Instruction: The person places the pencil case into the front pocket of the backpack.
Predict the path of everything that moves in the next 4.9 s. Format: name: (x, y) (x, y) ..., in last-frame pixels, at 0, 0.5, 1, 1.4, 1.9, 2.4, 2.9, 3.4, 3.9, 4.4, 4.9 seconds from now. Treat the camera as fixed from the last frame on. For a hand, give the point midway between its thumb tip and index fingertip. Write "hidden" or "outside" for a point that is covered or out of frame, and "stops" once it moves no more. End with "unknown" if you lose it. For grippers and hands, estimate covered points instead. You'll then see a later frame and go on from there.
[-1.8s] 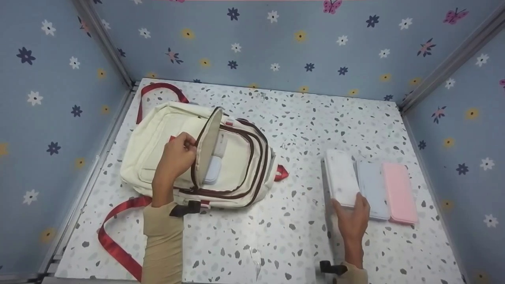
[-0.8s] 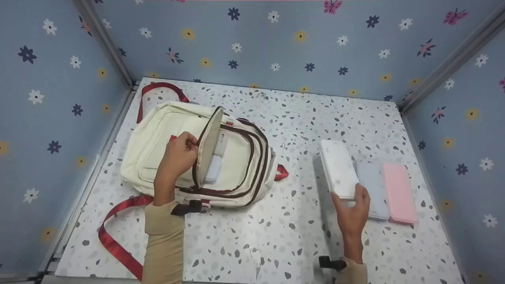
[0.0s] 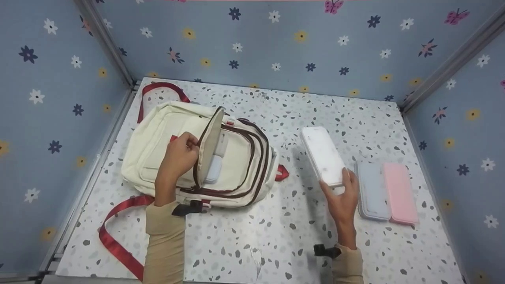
white pencil case: (324, 156) (303, 149) (274, 150) (256, 152) (243, 153) (244, 150) (239, 146) (231, 144) (227, 142) stops
left hand: (191, 141) (192, 141) (193, 142) (195, 142) (194, 142) (197, 140) (203, 138) stops
right hand: (326, 172) (308, 164) (283, 161) (267, 161) (256, 158) (259, 153) (254, 147) (237, 142) (227, 138) stops

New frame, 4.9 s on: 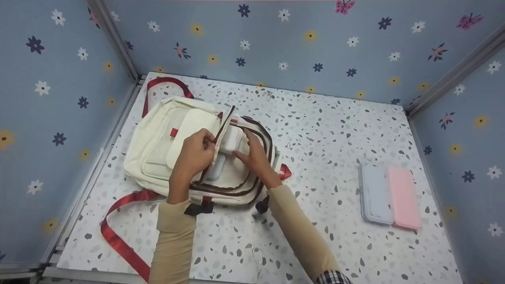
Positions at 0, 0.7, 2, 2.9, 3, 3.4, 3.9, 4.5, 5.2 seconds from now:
light blue pencil case: (376, 194) (376, 194) (376, 194) (376, 194) (376, 194) (374, 191) (374, 192) (374, 192) (374, 184)
right hand: (234, 136) (258, 140) (307, 156) (350, 179) (355, 183) (370, 195) (371, 200) (372, 202) (372, 197)

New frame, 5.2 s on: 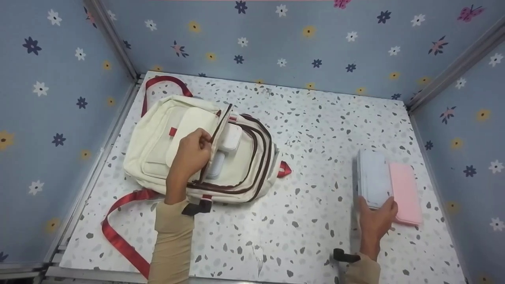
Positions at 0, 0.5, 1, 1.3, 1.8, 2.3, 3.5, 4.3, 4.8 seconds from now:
light blue pencil case: (374, 180) (365, 169) (351, 159) (342, 155) (310, 154) (276, 161) (241, 174) (230, 168) (226, 165)
right hand: (373, 193) (362, 182) (352, 176) (344, 173) (318, 170) (291, 173) (255, 177) (234, 165) (224, 161)

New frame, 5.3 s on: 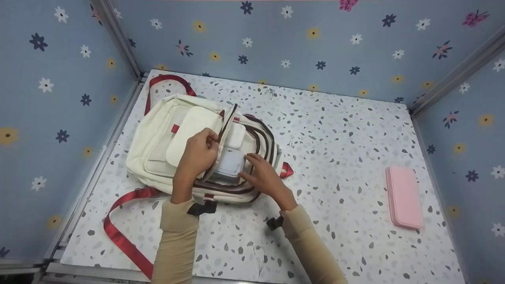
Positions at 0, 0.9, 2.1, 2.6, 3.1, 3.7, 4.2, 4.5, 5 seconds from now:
right hand: (235, 162) (234, 161) (236, 146) (243, 144) (264, 146) (300, 153) (324, 163) (338, 169) (361, 174)

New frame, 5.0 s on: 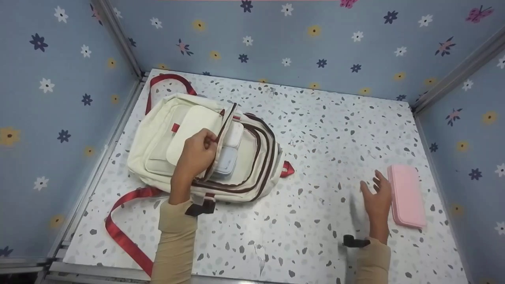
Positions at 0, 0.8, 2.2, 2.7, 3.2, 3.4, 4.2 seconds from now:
pink pencil case: (407, 196) (406, 193) hidden (400, 173) (387, 164) (381, 163) (362, 154)
right hand: (363, 173) (396, 195) unknown

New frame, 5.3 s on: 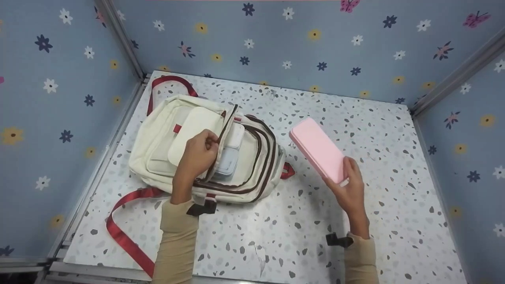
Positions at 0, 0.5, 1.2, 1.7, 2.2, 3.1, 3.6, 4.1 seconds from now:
pink pencil case: (320, 151) (285, 158) (257, 155) (252, 152) (249, 149) (245, 147) stops
left hand: (211, 139) (212, 139) (216, 139) (219, 139) (223, 139) stops
right hand: (326, 162) (298, 164) (271, 160) (262, 155) (252, 148) (244, 146) (252, 159) (250, 156)

